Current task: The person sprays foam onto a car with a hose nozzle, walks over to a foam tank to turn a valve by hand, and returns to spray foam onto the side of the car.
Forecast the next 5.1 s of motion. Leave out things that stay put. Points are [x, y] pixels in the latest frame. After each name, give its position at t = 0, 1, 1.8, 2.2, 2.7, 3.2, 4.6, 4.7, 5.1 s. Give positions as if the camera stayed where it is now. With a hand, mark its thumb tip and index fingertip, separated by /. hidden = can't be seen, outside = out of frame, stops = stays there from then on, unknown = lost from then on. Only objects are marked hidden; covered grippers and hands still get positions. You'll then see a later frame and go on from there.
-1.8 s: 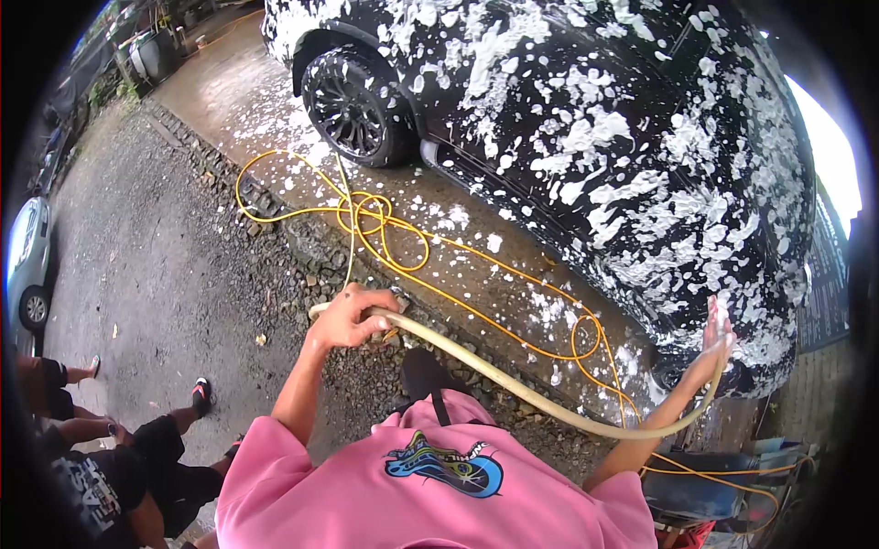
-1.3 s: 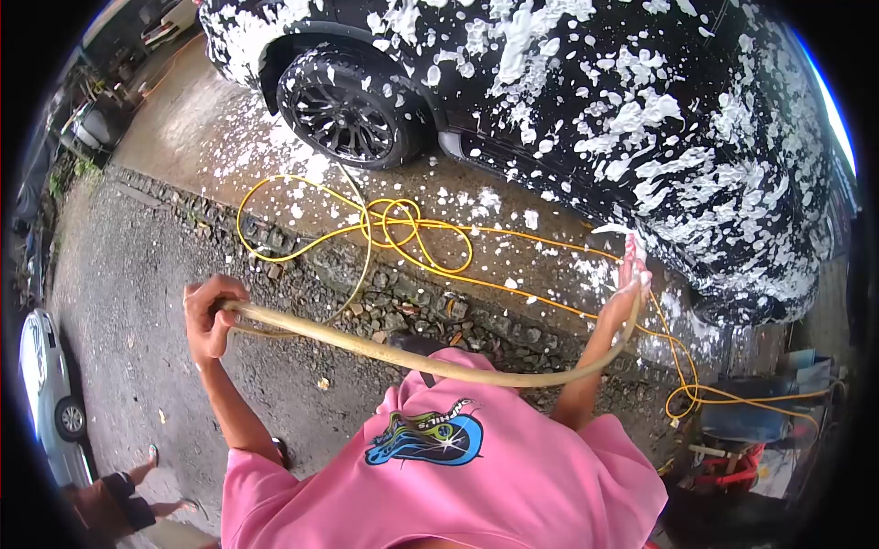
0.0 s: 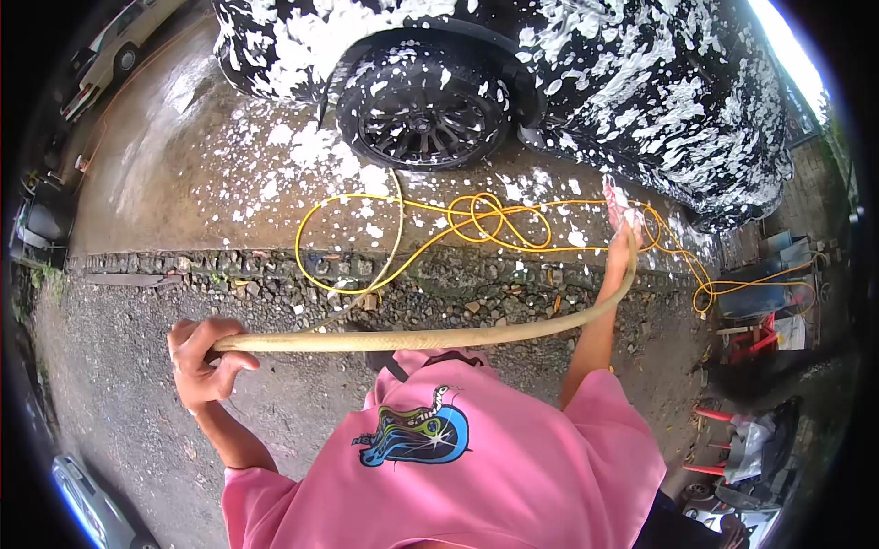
beige foam hose with spray nozzle: [460, 336] [121, 294] [63, 208] [78, 108] hidden hidden outside outside outside
left hand: [263, 357]/[235, 336] [62, 258]/[66, 251] [50, 205]/[54, 198] [71, 117]/[75, 114] [79, 86]/[82, 84] [99, 57]/[102, 53] outside outside outside
right hand: [625, 218]/[622, 213] [411, 51]/[425, 43] [131, 53]/[143, 41] unknown

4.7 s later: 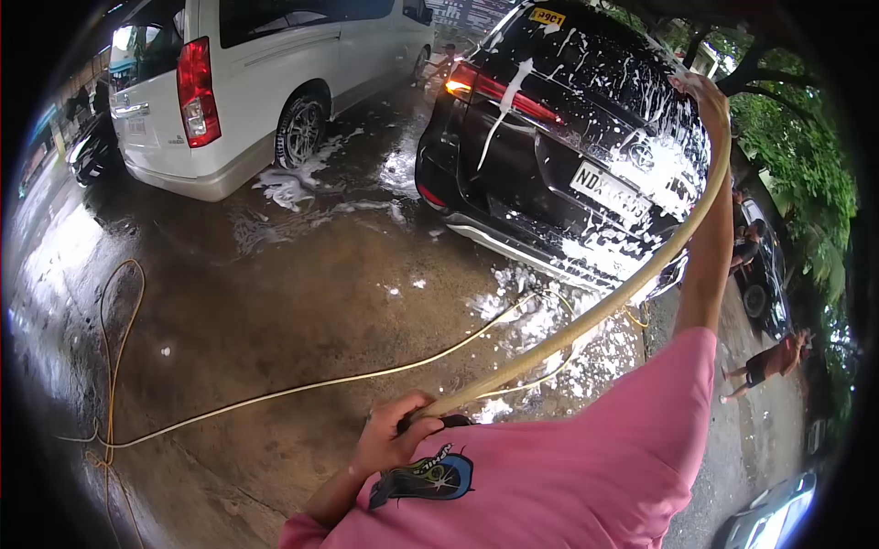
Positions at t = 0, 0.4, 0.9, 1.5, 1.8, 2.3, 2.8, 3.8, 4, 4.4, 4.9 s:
beige foam hose with spray nozzle: [625, 292] [462, 182] [358, 107] [387, 73] [364, 66] [303, 49] [295, 66] [365, 155] [380, 166] [380, 166] [387, 166]
left hand: [444, 422]/[438, 408] [280, 275]/[289, 277] [238, 192]/[247, 192] [295, 107]/[300, 109] [289, 98]/[294, 100] [262, 82]/[265, 85] [263, 89]/[265, 91] [307, 153]/[312, 156] [313, 160]/[318, 163] [318, 163]/[320, 168] [317, 166]/[319, 170]
right hand: [691, 82]/[684, 72] [589, 16]/[581, 13] outside [508, 4]/[511, 10] outside outside [421, 13]/[427, 14] [454, 118]/[460, 123] [455, 133]/[458, 135] [440, 134]/[452, 131] [441, 129]/[453, 130]

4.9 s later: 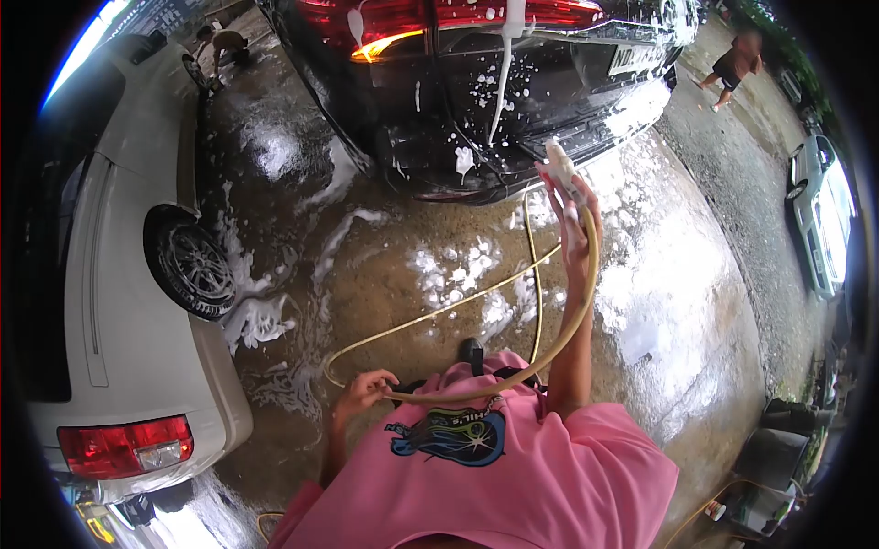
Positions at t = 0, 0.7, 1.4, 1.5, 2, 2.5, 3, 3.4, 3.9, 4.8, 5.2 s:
beige foam hose with spray nozzle: [563, 338] [567, 281] [558, 263] [591, 276] [590, 276] [589, 261] [565, 214] [568, 191] [568, 198] [527, 192] [528, 192]
left hand: [391, 386]/[395, 381] [414, 357]/[415, 351] [423, 351]/[423, 346] [434, 352]/[433, 344] [441, 356]/[444, 342] [470, 358]/[474, 341] [560, 275]/[554, 243] [568, 223]/[565, 206] [566, 239]/[562, 222] [532, 238]/[531, 226] [532, 239]/[531, 226]
right hand: [573, 200]/[575, 175] [582, 123]/[579, 112] [570, 103]/[569, 94] [583, 95]/[581, 83] [589, 124]/[589, 107] [569, 128]/[570, 108] [546, 129]/[544, 110] [595, 97]/[559, 89] [567, 109]/[532, 124] [538, 109]/[517, 111] [521, 109]/[506, 113]

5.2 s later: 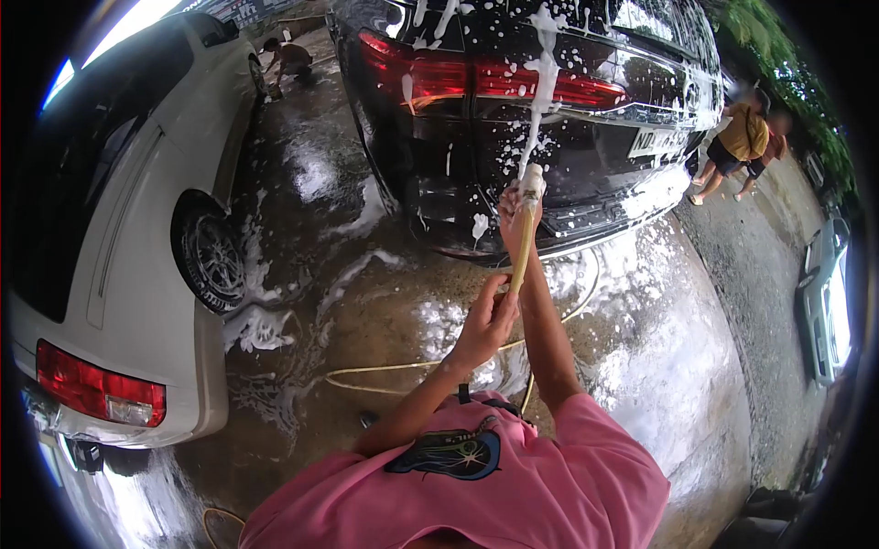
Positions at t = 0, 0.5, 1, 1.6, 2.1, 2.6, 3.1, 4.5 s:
beige foam hose with spray nozzle: [522, 254] [533, 250] [553, 253] [560, 246] [564, 243] [584, 250] [481, 256] outside
left hand: [514, 292]/[517, 282] [533, 279]/[536, 270] [549, 293]/[553, 285] [555, 293]/[558, 281] [556, 285]/[560, 270] [558, 300]/[564, 285] [458, 306]/[462, 287] outside
right hand: [532, 180]/[518, 182] [525, 196]/[525, 181] [512, 198]/[527, 191] [528, 190]/[528, 193] [540, 187]/[534, 180] [569, 198]/[555, 190] [484, 225]/[449, 220] outside

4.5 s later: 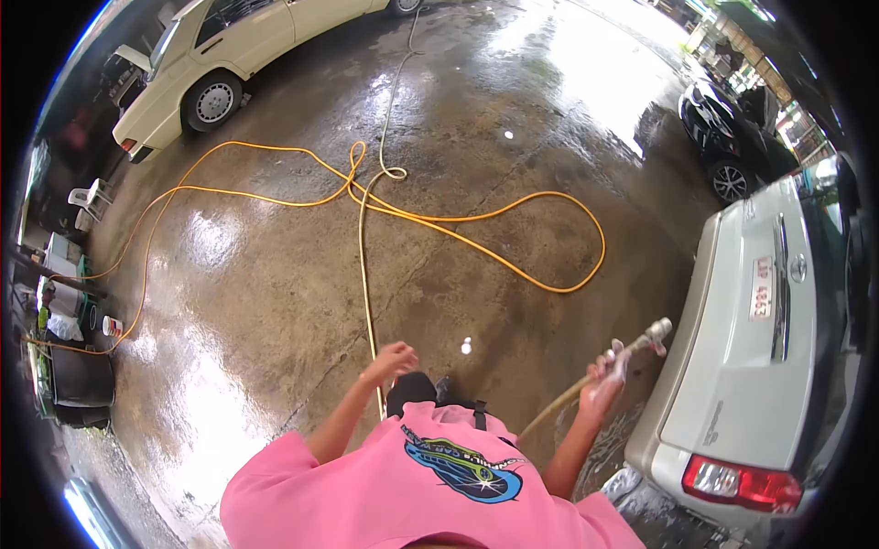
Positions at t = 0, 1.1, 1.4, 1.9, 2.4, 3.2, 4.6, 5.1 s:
beige foam hose with spray nozzle: [570, 394] [536, 17] outside outside outside outside outside outside
left hand: [410, 345]/[413, 351] [473, 38]/[474, 44] [438, 17]/[440, 21] outside outside outside outside outside
right hand: [629, 350]/[618, 340] outside outside outside outside outside outside outside

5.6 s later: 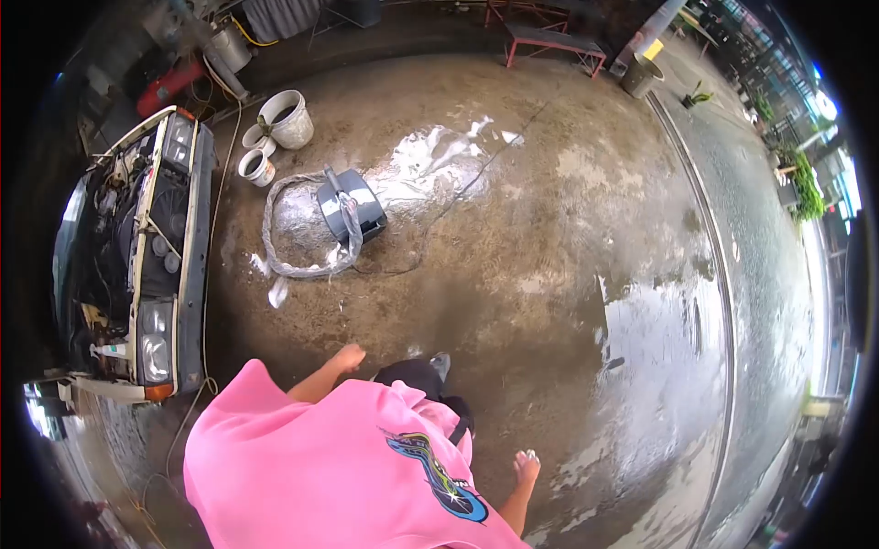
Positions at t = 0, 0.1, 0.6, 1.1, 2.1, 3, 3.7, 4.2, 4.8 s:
left hand: [362, 351]/[359, 357] [391, 312]/[390, 314] [424, 191]/[424, 197] [375, 130]/[377, 134] [316, 64]/[311, 66] [286, 31]/[289, 33] [270, 7]/[271, 11] [271, 10]/[273, 14] [262, 30]/[263, 33]
right hand: [527, 448]/[524, 445] [544, 454]/[539, 451] [549, 245]/[547, 248] [530, 49]/[530, 53] outside/[349, 2] [230, 18]/[227, 19] [223, 24]/[221, 24] [227, 26]/[228, 27] [263, 33]/[262, 36]

